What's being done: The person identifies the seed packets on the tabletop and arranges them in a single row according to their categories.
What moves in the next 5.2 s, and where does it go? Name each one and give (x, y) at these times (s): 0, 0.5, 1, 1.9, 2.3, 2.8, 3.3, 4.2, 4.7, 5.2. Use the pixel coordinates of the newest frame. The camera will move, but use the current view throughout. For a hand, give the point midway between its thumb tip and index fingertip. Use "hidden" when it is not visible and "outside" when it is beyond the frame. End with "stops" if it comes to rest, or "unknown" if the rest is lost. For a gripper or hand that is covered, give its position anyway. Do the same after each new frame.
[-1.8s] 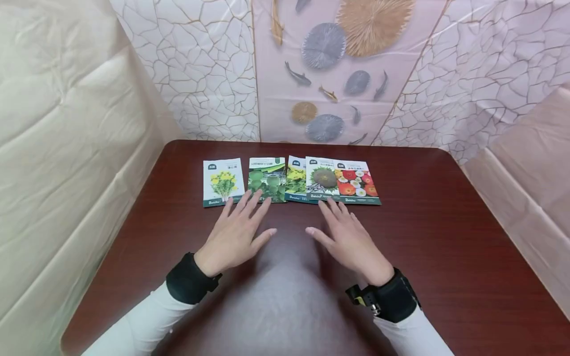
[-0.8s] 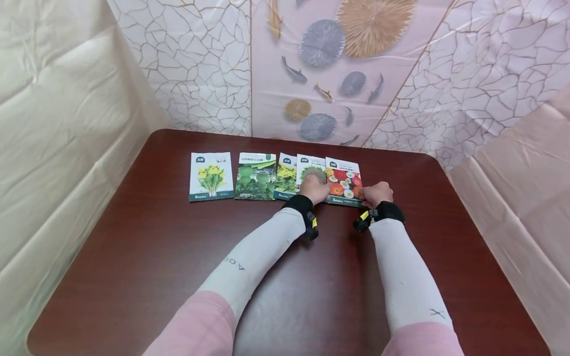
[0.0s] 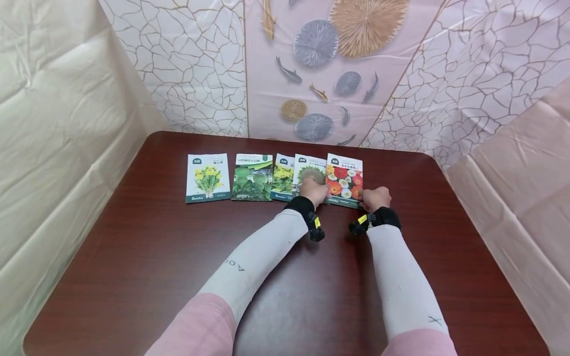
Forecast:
red poppy seed packet: (345, 181) (336, 172) (285, 199) (219, 226) (166, 253) (160, 260) (153, 257) stops
left hand: (333, 189) (317, 186) (259, 221) (200, 245) (152, 272) (144, 284) (162, 258) (247, 224) (283, 192) (301, 186)
right hand: (367, 193) (359, 188) (319, 222) (251, 241) (204, 264) (197, 271) (215, 246) (316, 229) (330, 194) (329, 187)

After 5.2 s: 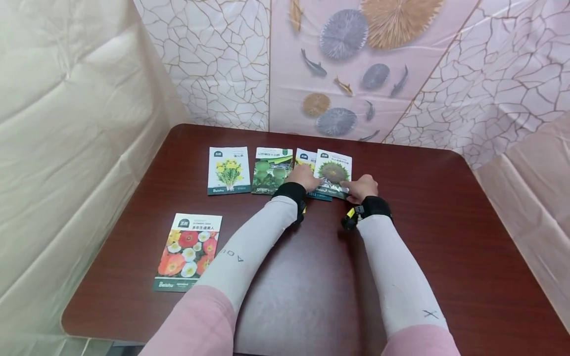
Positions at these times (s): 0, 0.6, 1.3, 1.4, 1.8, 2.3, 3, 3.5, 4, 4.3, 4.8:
seed packet with large sunflower head: (332, 174) (328, 169) (303, 187) (301, 191) (299, 193) (248, 225) (226, 254) (226, 259) stops
left hand: (322, 183) (312, 178) (275, 208) (273, 213) (270, 216) (233, 243) (214, 271) (224, 238) (255, 221) (262, 219) (291, 186)
right hand: (351, 184) (352, 184) (335, 213) (335, 217) (333, 222) (280, 241) (259, 267) (277, 242) (342, 231) (346, 227) (337, 188)

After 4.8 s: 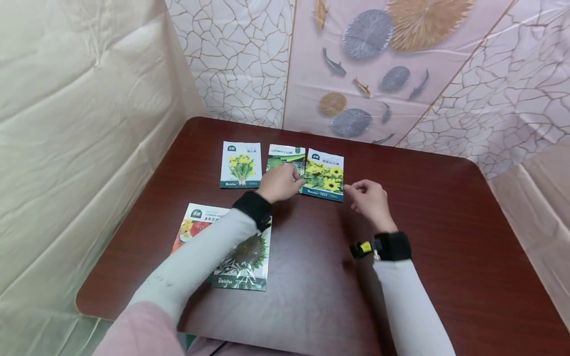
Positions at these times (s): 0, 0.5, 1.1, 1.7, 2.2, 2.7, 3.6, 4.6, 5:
yellow ornamental sunflower seed packet: (323, 175) (324, 174) (327, 168) (328, 188) (320, 197) (296, 247) (288, 254) stops
left hand: (306, 184) (311, 180) (311, 174) (293, 203) (287, 214) (277, 254) (272, 234) (270, 175) (273, 176)
right hand: (352, 189) (343, 189) (352, 182) (355, 214) (349, 223) (324, 258) (338, 237) (326, 181) (306, 181)

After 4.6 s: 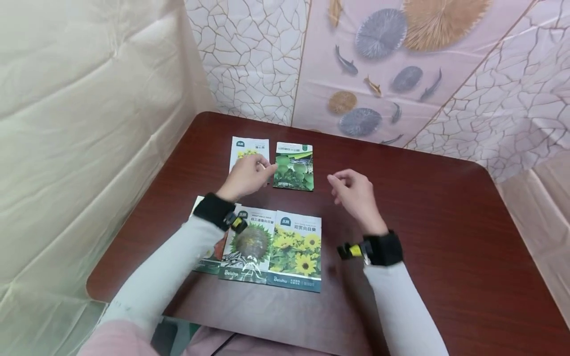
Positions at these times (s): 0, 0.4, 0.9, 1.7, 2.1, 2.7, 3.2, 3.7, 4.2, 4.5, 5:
green gourd seed packet: (294, 166) (291, 167) (295, 163) (321, 178) (325, 188) (340, 239) (345, 251) (345, 254) (340, 256) stops
left hand: (280, 171) (281, 173) (280, 172) (287, 198) (287, 207) (315, 251) (321, 261) (322, 266) (320, 232) (289, 211) (267, 206)
right hand: (335, 179) (314, 179) (320, 176) (352, 213) (353, 222) (370, 258) (371, 269) (374, 270) (383, 243) (385, 222) (362, 213)

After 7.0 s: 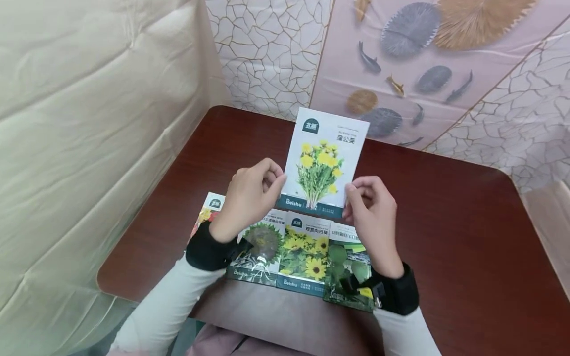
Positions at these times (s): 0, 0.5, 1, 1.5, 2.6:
white dandelion seed packet: (322, 163) (332, 196) (358, 222) (409, 277) (410, 279)
left hand: (289, 179) (293, 212) (330, 230) (386, 288) (382, 261)
right hand: (356, 190) (362, 222) (389, 243) (439, 289) (433, 270)

